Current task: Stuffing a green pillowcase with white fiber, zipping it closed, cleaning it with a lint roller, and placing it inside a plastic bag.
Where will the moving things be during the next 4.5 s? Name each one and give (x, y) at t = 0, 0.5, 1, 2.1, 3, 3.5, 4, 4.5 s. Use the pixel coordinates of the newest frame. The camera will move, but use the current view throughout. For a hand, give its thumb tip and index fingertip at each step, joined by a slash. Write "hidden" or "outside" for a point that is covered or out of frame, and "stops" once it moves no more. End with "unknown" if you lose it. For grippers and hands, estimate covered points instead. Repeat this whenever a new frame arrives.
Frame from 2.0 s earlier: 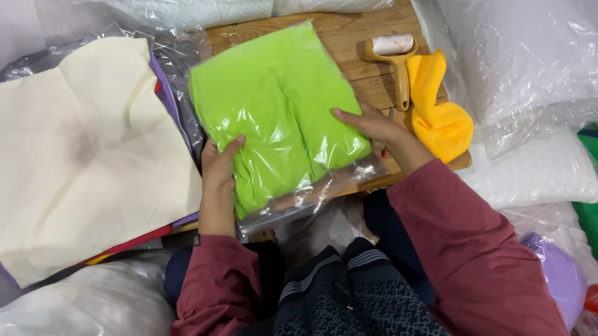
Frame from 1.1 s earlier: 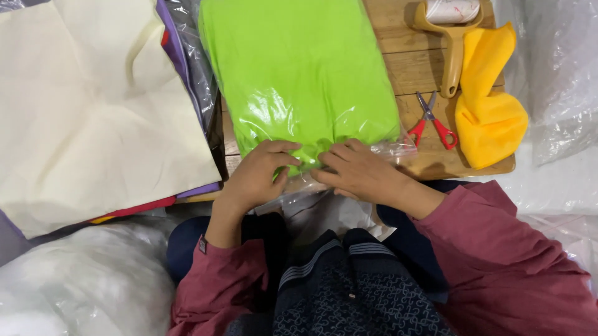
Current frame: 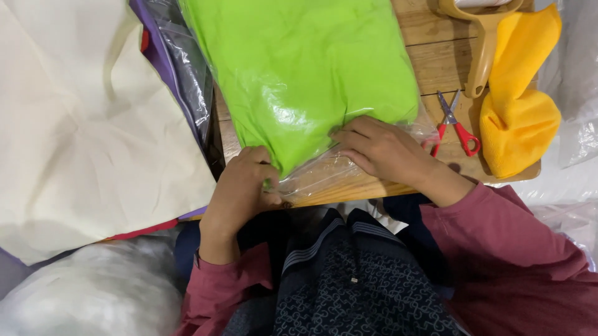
green pillow in clear plastic bag: (306, 65) (319, 66) (325, 68) (325, 62) (329, 62) (334, 61) (333, 60) (330, 64)
left hand: (276, 204)/(270, 190) (288, 176)/(285, 174) (294, 184)/(285, 161) (304, 163)/(296, 156) (328, 170)/(327, 158) (323, 167)/(323, 149) (329, 173)/(327, 162) (306, 167)/(303, 156)
right hand: (340, 153)/(337, 142) (329, 204)/(330, 149) (353, 161)/(343, 161) (340, 168)/(337, 167) (337, 170)/(334, 171) (336, 169)/(336, 168) (337, 169)/(335, 172) (343, 165)/(343, 168)

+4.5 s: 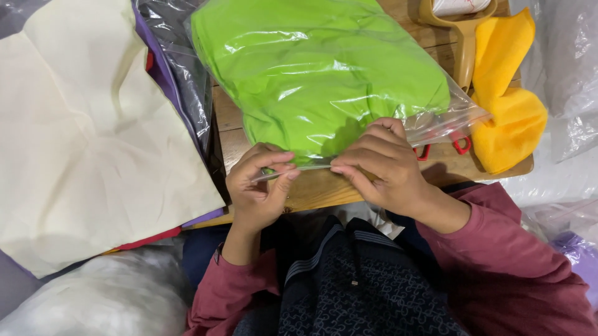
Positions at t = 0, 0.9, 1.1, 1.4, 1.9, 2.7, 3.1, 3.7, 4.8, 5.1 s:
green pillow in clear plastic bag: (315, 71) (319, 69) (321, 70) (315, 67) (312, 71) (308, 70) (306, 69) (305, 70) (297, 75) (297, 75)
left hand: (299, 168)/(296, 157) (320, 166)/(320, 154) (322, 170)/(320, 159) (302, 166)/(300, 154) (295, 172)/(299, 175) (316, 171)/(316, 170) (312, 168)/(318, 165) (317, 165)/(317, 163) (319, 166)/(324, 165) (321, 165)/(326, 164)

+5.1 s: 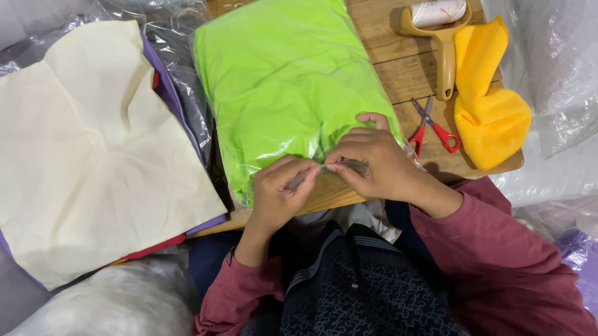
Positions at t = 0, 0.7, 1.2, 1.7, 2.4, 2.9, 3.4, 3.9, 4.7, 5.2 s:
green pillow in clear plastic bag: (290, 88) (281, 87) (276, 86) (275, 87) (271, 87) (270, 91) (271, 92) (271, 92) (273, 93) (276, 91)
left hand: (316, 169)/(320, 168) (317, 164)/(317, 167) (291, 162)/(292, 167) (324, 173)/(326, 167) (303, 170)/(308, 166) (305, 169)/(308, 167) (309, 170)/(315, 169) (317, 169)/(321, 169) (308, 171)/(317, 172) (310, 170)/(317, 168)
right hand: (330, 165)/(329, 168) (335, 159)/(335, 164) (340, 157)/(340, 161) (334, 168)/(334, 170) (351, 157)/(353, 161) (344, 161)/(344, 157) (336, 167)/(334, 163) (331, 165)/(334, 167) stops

